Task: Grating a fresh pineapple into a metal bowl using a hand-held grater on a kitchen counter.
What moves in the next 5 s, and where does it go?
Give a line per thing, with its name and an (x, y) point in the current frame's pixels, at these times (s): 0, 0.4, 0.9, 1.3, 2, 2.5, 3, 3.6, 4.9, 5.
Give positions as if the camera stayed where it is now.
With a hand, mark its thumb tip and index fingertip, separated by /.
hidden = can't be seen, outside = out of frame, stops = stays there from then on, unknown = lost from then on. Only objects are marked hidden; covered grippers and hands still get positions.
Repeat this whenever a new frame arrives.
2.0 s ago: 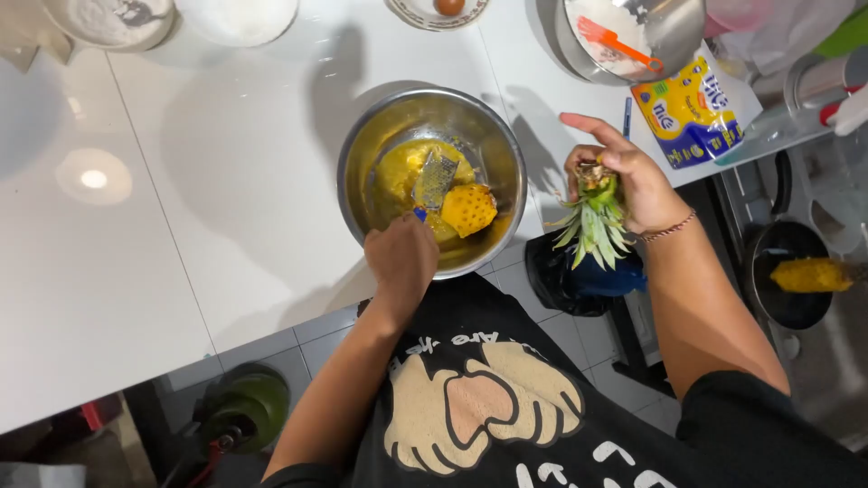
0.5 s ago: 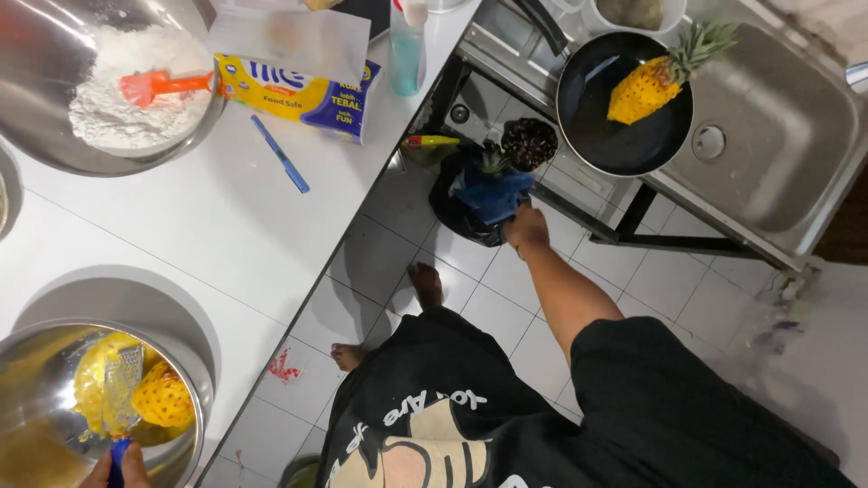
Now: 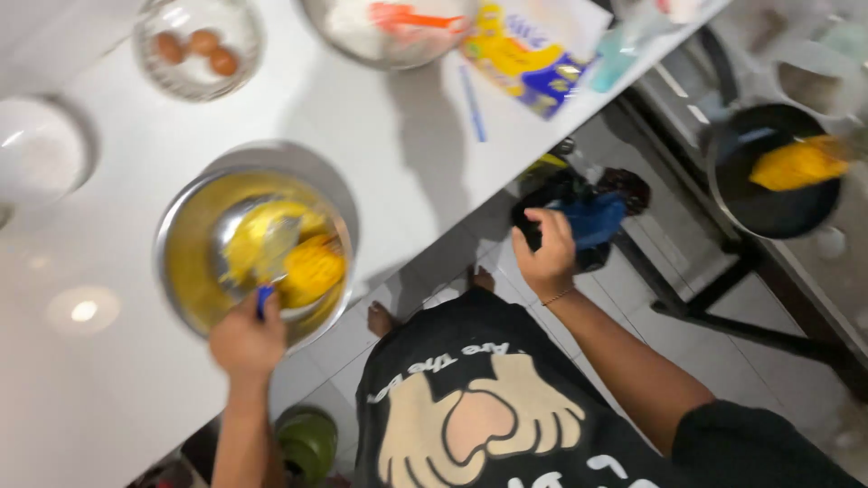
peeled pineapple chunk: (312, 268) (304, 273) (306, 264) (283, 257) (268, 229) (274, 226) (264, 233) (266, 245) (274, 237) (275, 228)
blue-handled hand grater: (274, 258) (272, 269) (279, 263) (269, 271) (282, 265) (285, 259) (283, 263) (267, 281) stops
left hand: (272, 297)/(262, 298) (282, 300)/(279, 309) (292, 304)/(288, 305) (278, 311)/(284, 319) (288, 309)/(295, 306) (297, 296)/(303, 296) (298, 297)/(304, 297) (273, 308)/(284, 310) stops
right hand: (518, 226)/(525, 215) (319, 315)/(305, 252) (323, 290)/(298, 242) (292, 284)/(266, 237) (259, 256)/(258, 218) (262, 250)/(270, 215) (251, 260)/(259, 225) (252, 273)/(266, 234) (257, 259)/(278, 226) (261, 252)/(277, 217)

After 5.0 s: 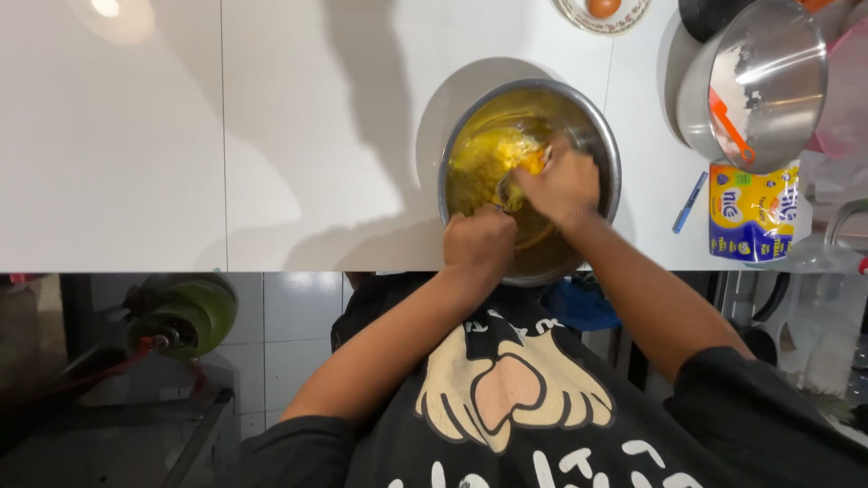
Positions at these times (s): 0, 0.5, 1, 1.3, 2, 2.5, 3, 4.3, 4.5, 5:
peeled pineapple chunk: (534, 161) (526, 175) (519, 184) (546, 164) (536, 164) (616, 149) (573, 204) (574, 193) (561, 182) (524, 186)
blue-handled hand grater: (507, 194) (502, 201) (507, 198) (510, 196) (502, 198) (526, 179) (503, 153) (508, 201) (509, 200) (494, 202)
left hand: (488, 227)/(493, 232) (486, 221)/(490, 234) (494, 228)/(498, 226) (499, 234)/(497, 239) (492, 230)/(491, 235) (500, 220)/(482, 229) (473, 187)/(462, 208) (480, 235)/(474, 245) (477, 233)/(474, 244) (479, 226)/(474, 242)
right hand: (512, 170)/(544, 154) (503, 180)/(533, 163) (488, 194)/(530, 171) (525, 167)/(558, 154) (513, 166)/(548, 154) (612, 135)/(619, 133) (548, 223)/(579, 185) (576, 193)/(582, 166) (542, 186)/(563, 160) (502, 198)/(519, 168)

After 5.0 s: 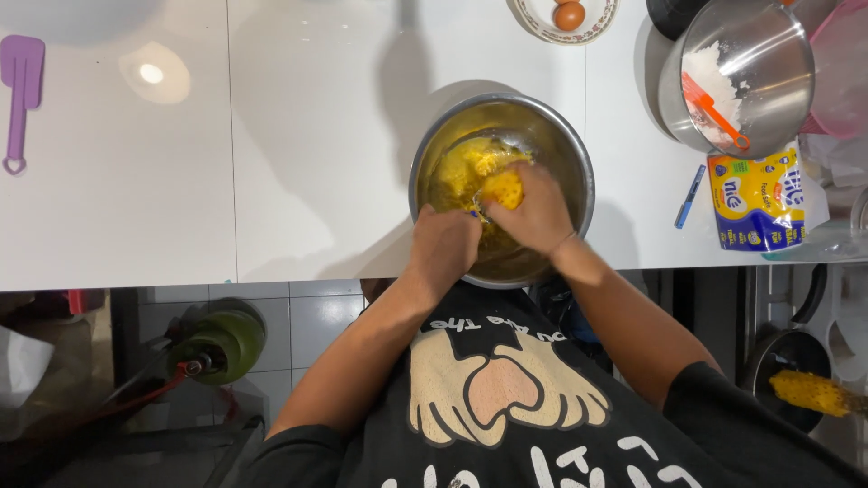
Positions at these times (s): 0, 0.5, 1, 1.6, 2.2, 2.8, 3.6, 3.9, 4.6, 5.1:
peeled pineapple chunk: (505, 188) (495, 188) (501, 189) (502, 180) (514, 168) (500, 192) (499, 170) (494, 184) (547, 178) (574, 199)
blue-handled hand grater: (479, 206) (475, 211) (477, 211) (478, 212) (488, 202) (483, 206) (487, 202) (490, 200) (496, 196) (488, 189)
right hand: (484, 200)/(499, 173) (467, 202)/(497, 184) (480, 191)/(510, 181) (469, 189)/(505, 179) (489, 175)/(519, 169) (479, 195)/(507, 189) (483, 177)/(510, 174) (479, 185)/(503, 183) (566, 148)/(538, 153) (620, 191)/(554, 172)

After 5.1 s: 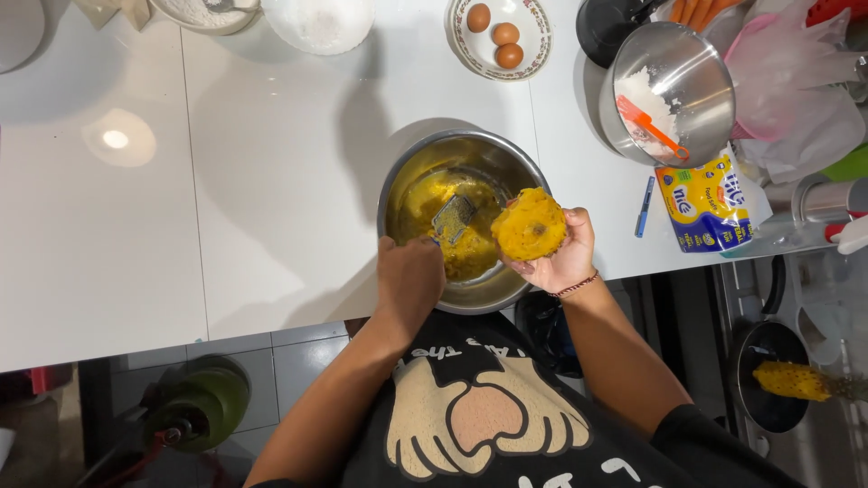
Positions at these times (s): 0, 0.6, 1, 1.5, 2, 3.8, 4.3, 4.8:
peeled pineapple chunk: (529, 225) (534, 229) (534, 230) (540, 239) (511, 246) hidden hidden (558, 213)
blue-handled hand grater: (450, 222) (450, 224) (451, 238) (426, 251) stops
long serrated knife with black handle: hidden hidden hidden hidden hidden outside outside (828, 211)
left hand: (424, 259)/(422, 269) (422, 262)/(419, 267) (413, 273)/(414, 286) (390, 290)/(390, 286) (509, 274)/(480, 205) unknown
right hand: (569, 213)/(508, 202) (583, 207)/(516, 189) (577, 217)/(517, 206) (574, 232)/(527, 211) (542, 235)/(500, 232) outside outside unknown

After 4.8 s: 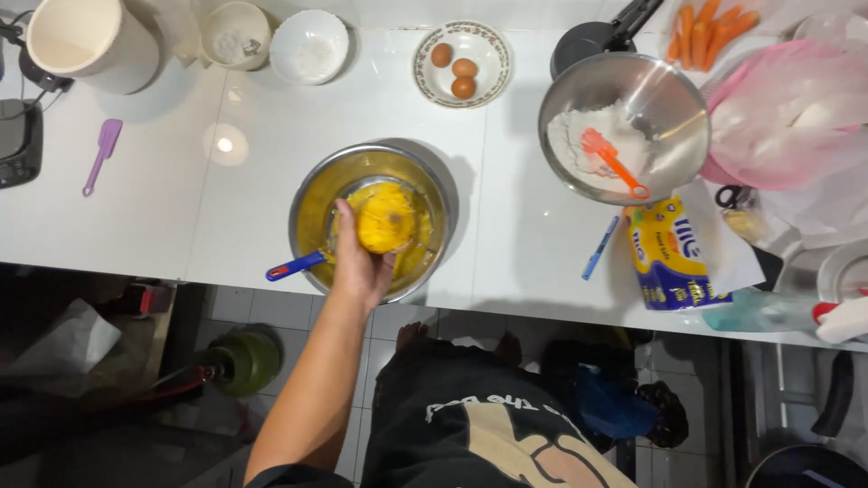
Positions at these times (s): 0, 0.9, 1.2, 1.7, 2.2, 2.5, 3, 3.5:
peeled pineapple chunk: (382, 220) (320, 221) (337, 217) (331, 205) (320, 212) (332, 225) stops
long serrated knife with black handle: (867, 300) (348, 199) (357, 206) (337, 210) (322, 218) (327, 208) (318, 190) (310, 183)
left hand: (331, 199)/(384, 192) (292, 211)/(340, 198) (320, 201)/(363, 193) (303, 200)/(347, 181) (281, 222)/(337, 188) (304, 243)/(346, 198) (326, 220)/(350, 206) (292, 198)/(343, 198)

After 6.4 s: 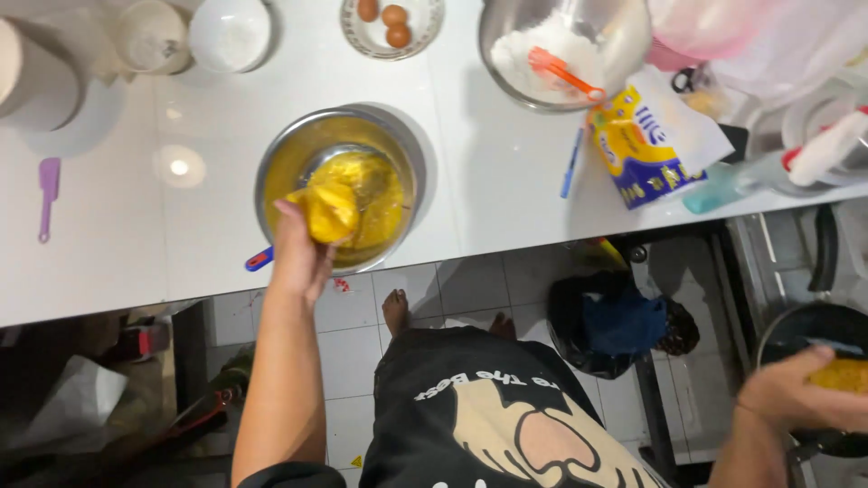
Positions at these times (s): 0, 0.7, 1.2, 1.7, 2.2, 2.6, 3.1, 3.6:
peeled pineapple chunk: (328, 213) (310, 188) (343, 189) (345, 178) (342, 178) (336, 200) (339, 203) (332, 190)
blue-handled hand grater: (271, 252) (271, 252) (294, 213) (295, 210) (293, 214) (270, 214) (268, 216) (289, 206)
left hand: (274, 199)/(329, 175) (291, 207)/(295, 172) (274, 268)/(268, 249) (277, 247)/(273, 246) (279, 251)/(277, 249) (263, 239)/(261, 245) (262, 241)/(258, 241) (279, 246)/(276, 248)
right hand: (779, 325)/(818, 333) (317, 181)/(313, 176) (335, 181)/(350, 183) (329, 195)/(351, 175) (327, 196)/(348, 186) (327, 199)/(346, 184) (326, 204)/(350, 186) (326, 194)/(338, 180)

